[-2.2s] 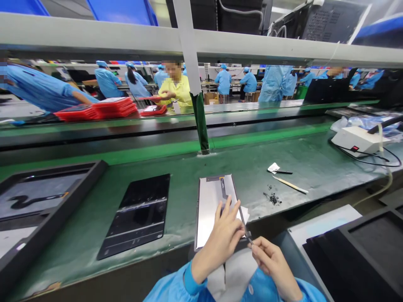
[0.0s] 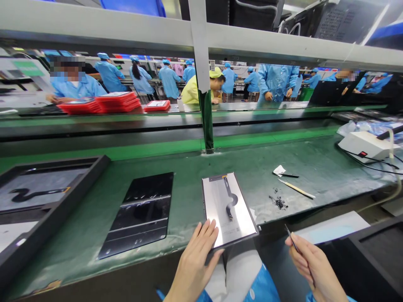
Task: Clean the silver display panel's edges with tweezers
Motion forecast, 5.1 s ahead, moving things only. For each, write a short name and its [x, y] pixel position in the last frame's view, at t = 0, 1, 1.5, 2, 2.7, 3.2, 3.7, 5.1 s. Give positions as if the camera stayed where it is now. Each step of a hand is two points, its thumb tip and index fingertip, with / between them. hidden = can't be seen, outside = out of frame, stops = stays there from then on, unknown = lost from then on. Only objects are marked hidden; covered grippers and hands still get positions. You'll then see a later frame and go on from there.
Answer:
silver display panel with black flex cable: [228, 208] [229, 204] [229, 204] [229, 204] [228, 204] [230, 198] [227, 198] [230, 203]
metal tweezers: [292, 237] [318, 222] [331, 218] [344, 212] [353, 205] [283, 187] [251, 234] [253, 235]
left hand: [218, 246]/[221, 226] [222, 238]/[225, 222] [223, 238]/[225, 222] [222, 238]/[225, 222] [223, 239]/[224, 222] [242, 220]/[244, 227] [235, 217]/[237, 223] [223, 238]/[227, 218]
right hand: [292, 231]/[286, 246] [317, 216]/[312, 227] [326, 212]/[326, 222] [340, 204]/[338, 214] [346, 196]/[347, 211] [284, 189]/[279, 197] [253, 232]/[248, 243] [258, 234]/[249, 243]

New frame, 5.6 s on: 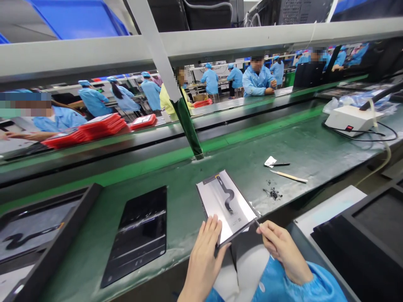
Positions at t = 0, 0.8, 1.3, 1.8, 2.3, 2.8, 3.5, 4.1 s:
metal tweezers: [259, 226] [283, 205] [294, 189] [301, 180] [247, 208] [235, 242] [236, 244] [237, 245]
left hand: [223, 240]/[223, 220] [222, 240]/[223, 220] [222, 240]/[223, 220] [224, 240]/[223, 221] [224, 231]/[228, 239] [223, 224]/[227, 231] [220, 232]/[224, 236] [225, 256]/[218, 222]
right hand: [260, 222]/[258, 233] [283, 200]/[280, 211] [295, 186]/[291, 196] [302, 181]/[298, 190] [243, 206]/[249, 218] [235, 241]/[239, 251] [237, 243]/[238, 252] [239, 243]/[236, 255]

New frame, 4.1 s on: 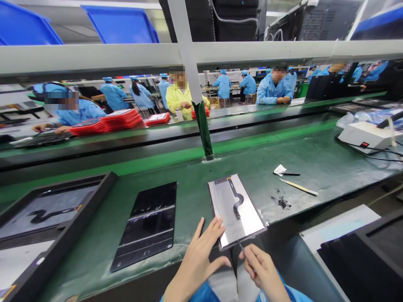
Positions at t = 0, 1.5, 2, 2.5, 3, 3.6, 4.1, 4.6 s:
metal tweezers: [242, 249] [275, 233] [291, 222] [303, 215] [246, 220] [234, 253] [234, 258] hidden
left hand: [230, 258]/[226, 223] [216, 244]/[227, 227] [215, 245]/[227, 227] [216, 244]/[227, 229] [234, 244]/[235, 244] [218, 239]/[223, 245] [226, 237]/[228, 241] [235, 243]/[238, 242]
right hand: [245, 247]/[240, 259] [276, 227]/[272, 242] [291, 218]/[288, 231] [302, 210]/[301, 221] [251, 215]/[254, 230] [236, 251]/[237, 264] [237, 260]/[238, 270] unknown

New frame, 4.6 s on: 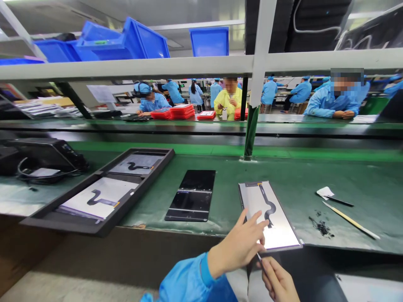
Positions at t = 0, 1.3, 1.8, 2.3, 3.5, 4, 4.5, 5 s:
metal tweezers: hidden [281, 266] [298, 258] [329, 253] [344, 261] [353, 266] [369, 271] [391, 277]
left hand: [261, 243]/[264, 244] [255, 235]/[265, 227] [264, 244]/[271, 232] [280, 239]/[282, 227] [282, 239]/[283, 227] [281, 238]/[282, 227] [277, 237]/[284, 228] [276, 237]/[283, 228]

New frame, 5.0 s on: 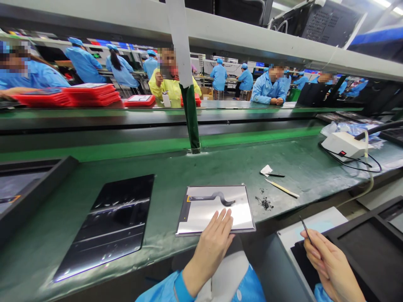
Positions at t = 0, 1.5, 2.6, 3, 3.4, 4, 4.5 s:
metal tweezers: [306, 230] [288, 216] [250, 233] [250, 234] [253, 237] [261, 232] [273, 222]
left hand: [229, 229]/[235, 218] [255, 230]/[256, 226] [241, 216]/[246, 220] [247, 222]/[251, 225] [211, 231]/[215, 213] [210, 241]/[212, 217] [213, 242]/[215, 218]
right hand: [307, 229]/[303, 240] [294, 216]/[286, 225] [253, 235]/[248, 243] [253, 237]/[248, 245] [255, 234]/[246, 244] [263, 230]/[256, 241] [275, 220]/[270, 232]

